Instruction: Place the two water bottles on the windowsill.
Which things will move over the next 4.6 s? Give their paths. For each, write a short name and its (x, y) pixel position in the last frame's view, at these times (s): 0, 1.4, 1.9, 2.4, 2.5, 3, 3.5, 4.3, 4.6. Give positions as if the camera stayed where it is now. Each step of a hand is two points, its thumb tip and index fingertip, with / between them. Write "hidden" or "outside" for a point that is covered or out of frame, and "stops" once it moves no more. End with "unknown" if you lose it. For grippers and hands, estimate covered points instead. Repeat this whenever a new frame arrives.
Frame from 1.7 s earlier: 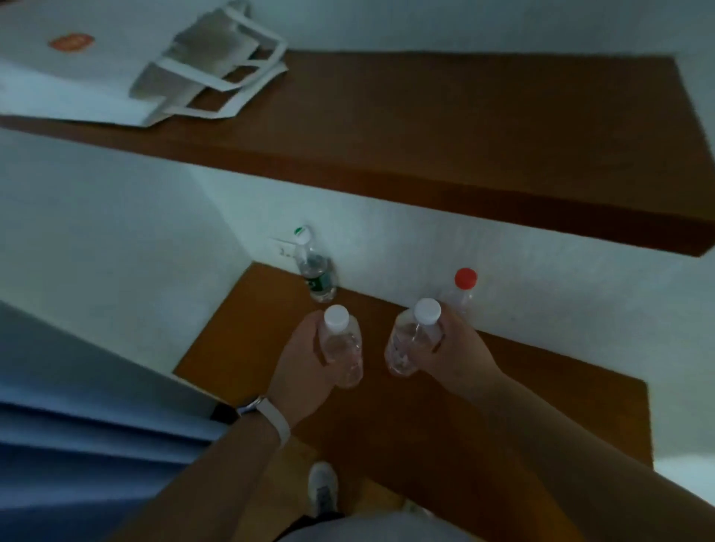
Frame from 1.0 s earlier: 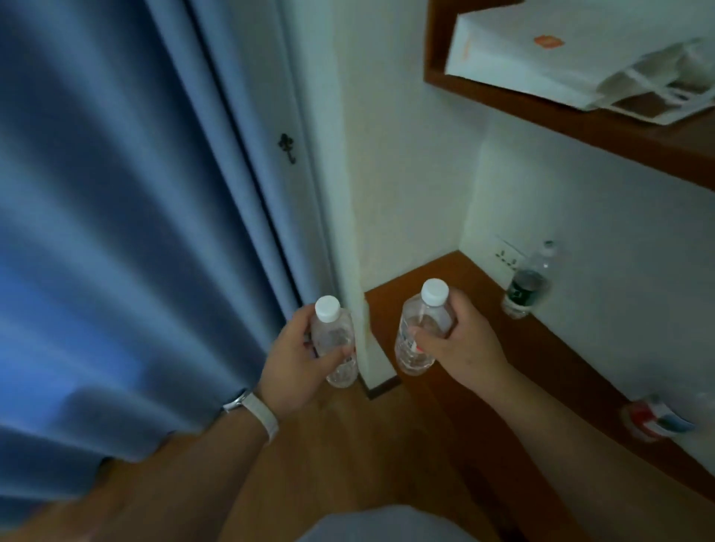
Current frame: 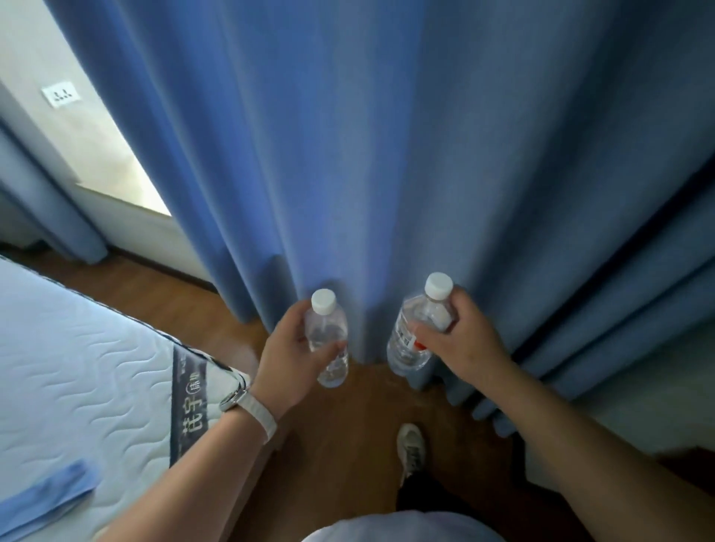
clear water bottle with white cap: (327, 339) (167, 198) (44, 198) outside outside (22, 124) (25, 110) (62, 103) (83, 105)
clear water bottle with white cap: (419, 326) (222, 173) (103, 164) (45, 166) (48, 155) (79, 117) (84, 114) (115, 120) (131, 122)
left hand: (342, 347)/(321, 307) (182, 203)/(147, 188) (61, 199)/(15, 187) (14, 198)/outside (17, 186)/outside (37, 131)/(8, 114) (45, 122)/(25, 108) (80, 117)/(78, 109) (96, 116)/(95, 110)
right hand: (410, 325)/(428, 298) (213, 177)/(214, 161) (91, 163)/(89, 146) (38, 164)/(32, 152) (40, 153)/(35, 141) (72, 116)/(72, 104) (82, 114)/(83, 103) (111, 121)/(121, 113) (126, 124)/(137, 116)

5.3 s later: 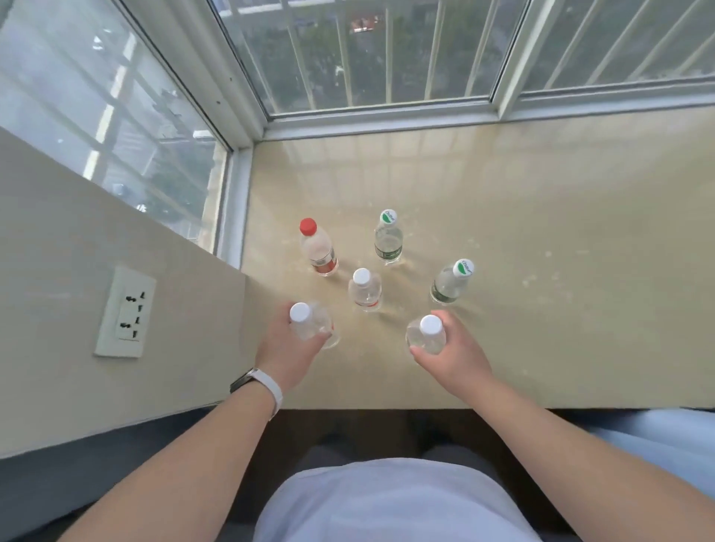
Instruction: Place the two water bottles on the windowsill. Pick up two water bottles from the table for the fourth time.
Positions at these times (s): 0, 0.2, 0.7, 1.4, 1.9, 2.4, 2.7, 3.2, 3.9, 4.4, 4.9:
clear water bottle with white cap: (314, 324) (311, 314) (314, 317) (306, 342) hidden hidden hidden hidden hidden hidden hidden
clear water bottle with white cap: (426, 334) (418, 339) (411, 346) hidden hidden hidden hidden hidden hidden hidden hidden
left hand: (330, 331)/(306, 310) (329, 322)/(309, 305) (326, 329)/(320, 301) (438, 393)/(463, 352) outside outside unknown
right hand: (412, 347)/(427, 318) (403, 347)/(427, 321) (398, 351)/(433, 328) (512, 440)/(552, 422) outside outside unknown

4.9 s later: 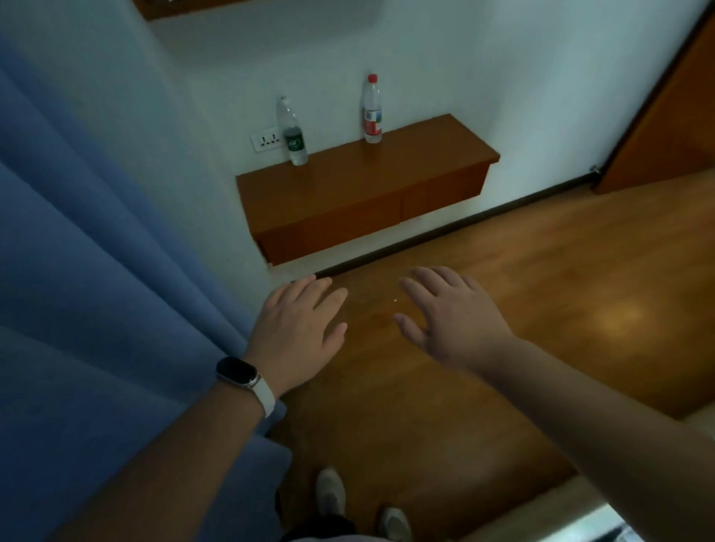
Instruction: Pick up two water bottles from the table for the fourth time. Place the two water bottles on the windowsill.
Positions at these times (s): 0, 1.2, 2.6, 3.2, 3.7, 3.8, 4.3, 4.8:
green-label water bottle: (292, 133) (292, 133) (292, 136) (297, 139) (297, 155) (292, 158) (285, 210) (294, 350)
red-capped water bottle with red label: (372, 110) (372, 110) (371, 112) (368, 117) (339, 122) (331, 127) (294, 166) (277, 260)
left hand: (342, 324)/(340, 291) (295, 143)/(295, 131) (297, 109)/(284, 110) (305, 111)/(294, 113) (308, 123)/(293, 125) (304, 125)/(286, 127) (297, 171)/(279, 176) (310, 301)/(290, 324)
right hand: (396, 315)/(400, 280) (327, 124)/(336, 117) (360, 92)/(371, 87) (357, 101)/(364, 95) (337, 107)/(335, 99) (330, 112)/(327, 102) (301, 150)/(282, 139) (290, 249)/(262, 236)

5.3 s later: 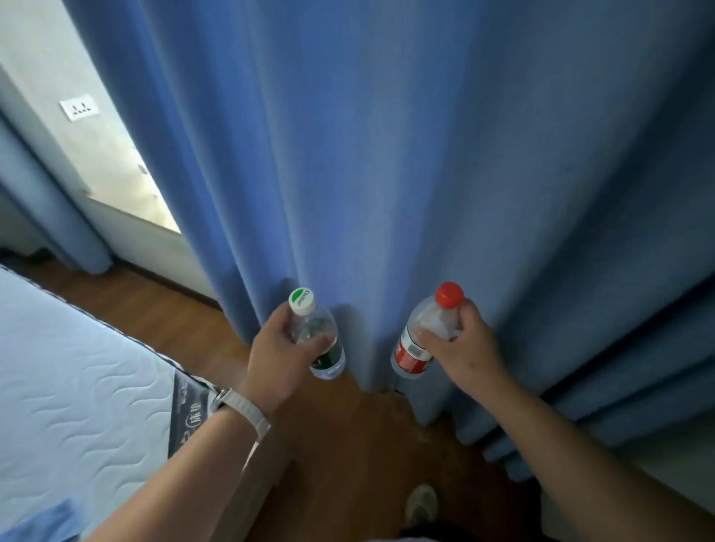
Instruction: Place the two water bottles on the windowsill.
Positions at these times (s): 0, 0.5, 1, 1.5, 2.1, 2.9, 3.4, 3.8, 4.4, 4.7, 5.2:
green-label water bottle: (317, 334) (290, 279) (249, 248) (171, 243) (30, 214) (1, 171) (46, 121) (72, 112) (98, 89) (124, 90) (166, 112)
red-capped water bottle with red label: (426, 332) (358, 261) (303, 229) (209, 215) (90, 182) (41, 134) (97, 109) (126, 110) (134, 97) (159, 101) (189, 114)
left hand: (331, 337)/(314, 310) (306, 269)/(288, 252) (266, 232)/(246, 219) (178, 222)/(154, 218) (31, 190)/(2, 188) (7, 152)/outside (48, 107)/(37, 102) (70, 102)/(63, 96) (95, 82)/(90, 71) (119, 82)/(119, 75) (163, 103)/(162, 100)
right hand: (414, 333)/(435, 302) (349, 253)/(359, 233) (296, 217)/(296, 203) (195, 206)/(195, 191) (67, 171)/(72, 154) (22, 122)/(25, 108) (79, 93)/(88, 85) (106, 96)/(117, 91) (113, 82)/(126, 79) (142, 87)/(153, 82) (176, 103)/(184, 99)

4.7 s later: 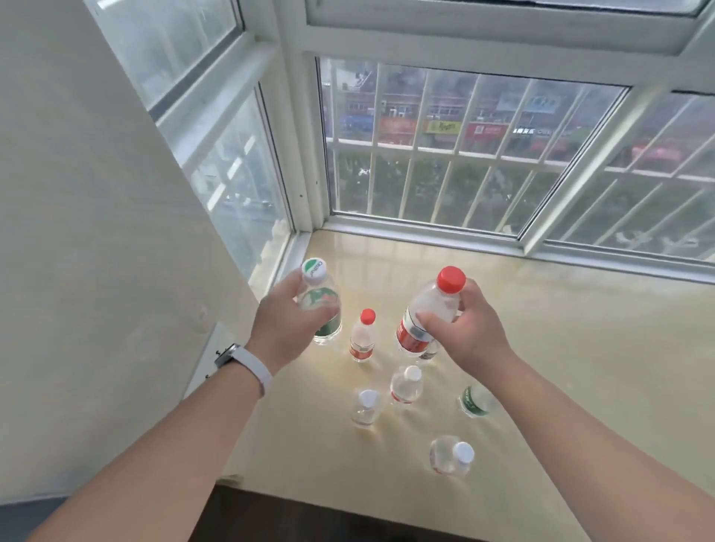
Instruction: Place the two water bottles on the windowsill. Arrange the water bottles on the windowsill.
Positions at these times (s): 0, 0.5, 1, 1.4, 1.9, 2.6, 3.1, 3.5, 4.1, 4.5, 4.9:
green-label water bottle: (321, 302) (340, 269) (341, 278) stops
red-capped water bottle with red label: (429, 313) (399, 268) (373, 281) stops
red-capped water bottle with red label: (363, 335) (363, 335) (363, 335) (363, 335) (363, 335) (369, 327) (399, 294) (405, 285) stops
green-label water bottle: (428, 352) (428, 352) (428, 352) (428, 352) (428, 352) (427, 334) (430, 296) (437, 292) stops
left hand: (336, 305)/(327, 287) (352, 264)/(339, 253) (351, 276)/(342, 261) (354, 278)/(344, 259) (352, 311)/(344, 297) (380, 323)/(376, 311) (408, 289)/(406, 277) (412, 277)/(410, 267) (410, 309)/(412, 294) (430, 378)/(429, 355) (415, 386)/(420, 371)
right hand: (421, 313)/(436, 287) (395, 265)/(403, 248) (365, 273)/(371, 265) (361, 280)/(366, 264) (406, 302)/(417, 288) (419, 324)/(426, 313) (426, 285)/(434, 277) (431, 282)/(439, 272) (452, 301)/(462, 290) (484, 371)/(494, 351) (487, 399)/(497, 378)

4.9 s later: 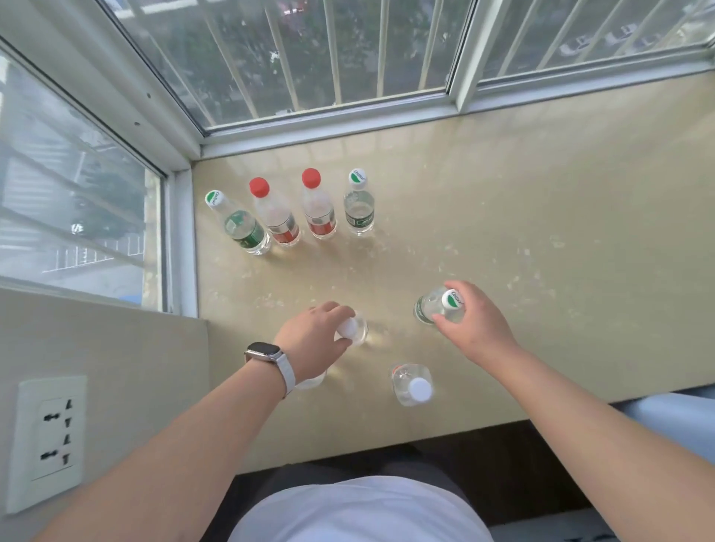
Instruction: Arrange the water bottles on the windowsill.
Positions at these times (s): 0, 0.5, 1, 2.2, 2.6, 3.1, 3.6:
clear water bottle with white cap: (309, 379) (309, 379) (309, 379) (309, 379) (307, 371) (322, 363) (412, 292)
clear water bottle with white cap: (412, 384) (412, 384) (412, 384) (412, 384) (417, 382) (411, 371) (481, 283)
clear water bottle with white cap: (352, 330) (374, 274) (409, 204) (406, 195) stops
green-label water bottle: (439, 305) (447, 274) (458, 202) (453, 193) stops
left hand: (350, 335)/(353, 312) (381, 268)/(373, 249) (412, 191)/(410, 176) (313, 308)/(309, 287) (311, 388)/(299, 358) (324, 375)/(317, 357) (438, 286)/(423, 270)
right hand: (435, 317)/(443, 287) (450, 266)/(457, 261) (462, 185)/(471, 182) (453, 302)/(457, 277) (415, 429)/(421, 380) (408, 389)/(412, 378) (511, 283)/(513, 267)

